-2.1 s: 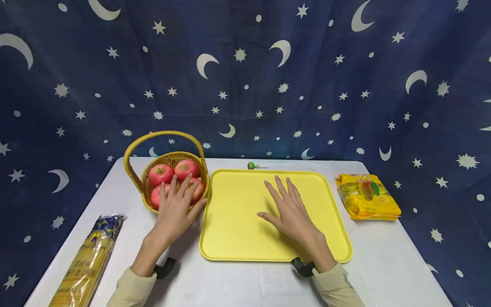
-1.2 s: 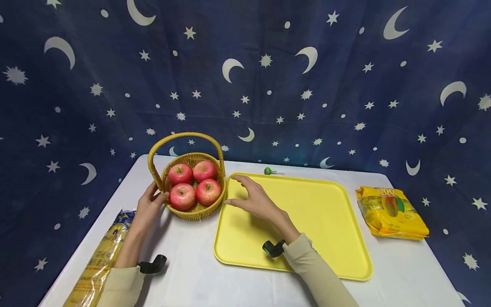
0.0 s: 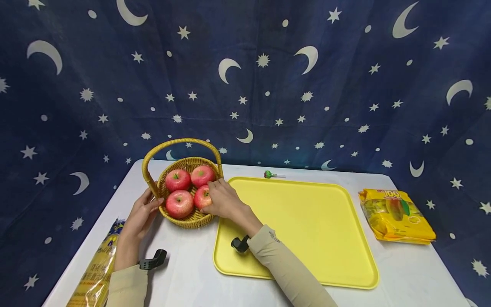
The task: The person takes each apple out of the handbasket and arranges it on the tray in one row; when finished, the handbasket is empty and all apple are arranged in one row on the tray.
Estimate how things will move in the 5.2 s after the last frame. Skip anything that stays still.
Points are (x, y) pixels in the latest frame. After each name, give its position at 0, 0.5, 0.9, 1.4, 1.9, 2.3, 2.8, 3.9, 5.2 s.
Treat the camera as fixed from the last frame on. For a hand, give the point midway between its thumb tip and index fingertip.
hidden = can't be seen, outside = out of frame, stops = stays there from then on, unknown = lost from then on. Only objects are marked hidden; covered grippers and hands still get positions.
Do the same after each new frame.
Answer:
red apple: (205, 198) (205, 196) (217, 198) (234, 197) (244, 199) (245, 202) (246, 204) stops
right hand: (205, 199) (204, 196) (214, 198) (232, 196) (242, 197) (243, 201) (244, 204) (218, 195) (178, 202)

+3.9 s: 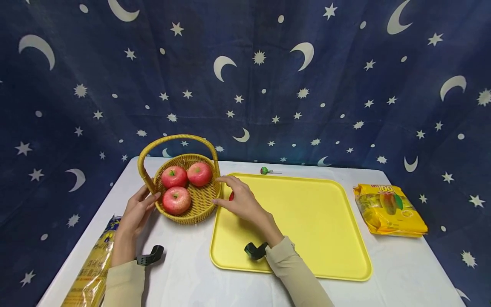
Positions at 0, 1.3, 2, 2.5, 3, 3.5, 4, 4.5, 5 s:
red apple: (176, 200) (176, 200) (179, 199) (191, 196) (219, 193) (249, 189) (272, 195) (275, 204) (274, 205)
right hand: (214, 192) (174, 198) (177, 197) (189, 194) (217, 192) (249, 189) (273, 195) (276, 203) (274, 205)

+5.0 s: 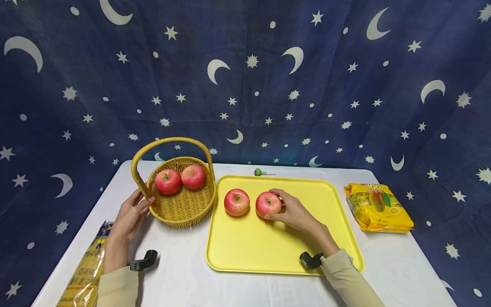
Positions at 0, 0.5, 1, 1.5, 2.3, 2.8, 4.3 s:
red apple: (193, 177) (193, 177) (193, 177) (193, 177) (193, 177) (192, 178) (187, 196)
right hand: (268, 205) (269, 202) (257, 192) (231, 187) (189, 191) (182, 183) (181, 196)

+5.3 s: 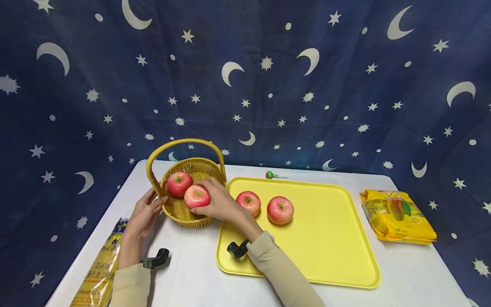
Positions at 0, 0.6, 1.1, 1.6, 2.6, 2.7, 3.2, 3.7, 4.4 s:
red apple: (197, 198) (222, 202) (248, 205) (277, 194) (319, 198) (318, 200) (313, 208) stops
right hand: (193, 198) (217, 202) (244, 206) (275, 193) (319, 194) (318, 196) (312, 204) (311, 206) (308, 193)

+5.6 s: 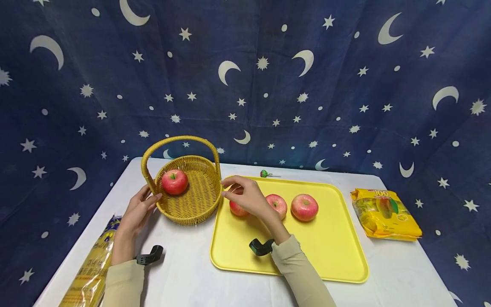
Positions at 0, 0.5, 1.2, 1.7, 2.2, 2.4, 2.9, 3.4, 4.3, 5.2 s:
red apple: (174, 182) (174, 182) (174, 182) (173, 183) (174, 198) (176, 202) (185, 204) (199, 195) (245, 195) (298, 200)
right hand: (222, 190) (200, 187) (180, 179) (169, 181) (171, 200) (175, 204) (185, 204) (195, 195) (244, 192) (299, 199)

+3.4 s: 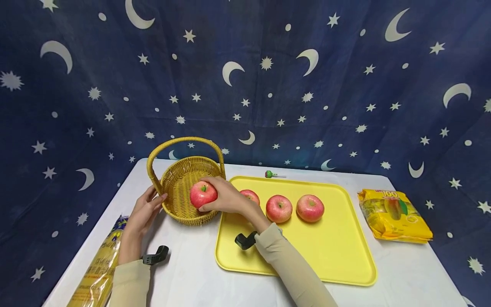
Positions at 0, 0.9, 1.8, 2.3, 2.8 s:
red apple: (203, 195) (250, 195) (303, 201) (327, 204) (343, 210)
right hand: (200, 195) (248, 193) (304, 199) (329, 202) (345, 209)

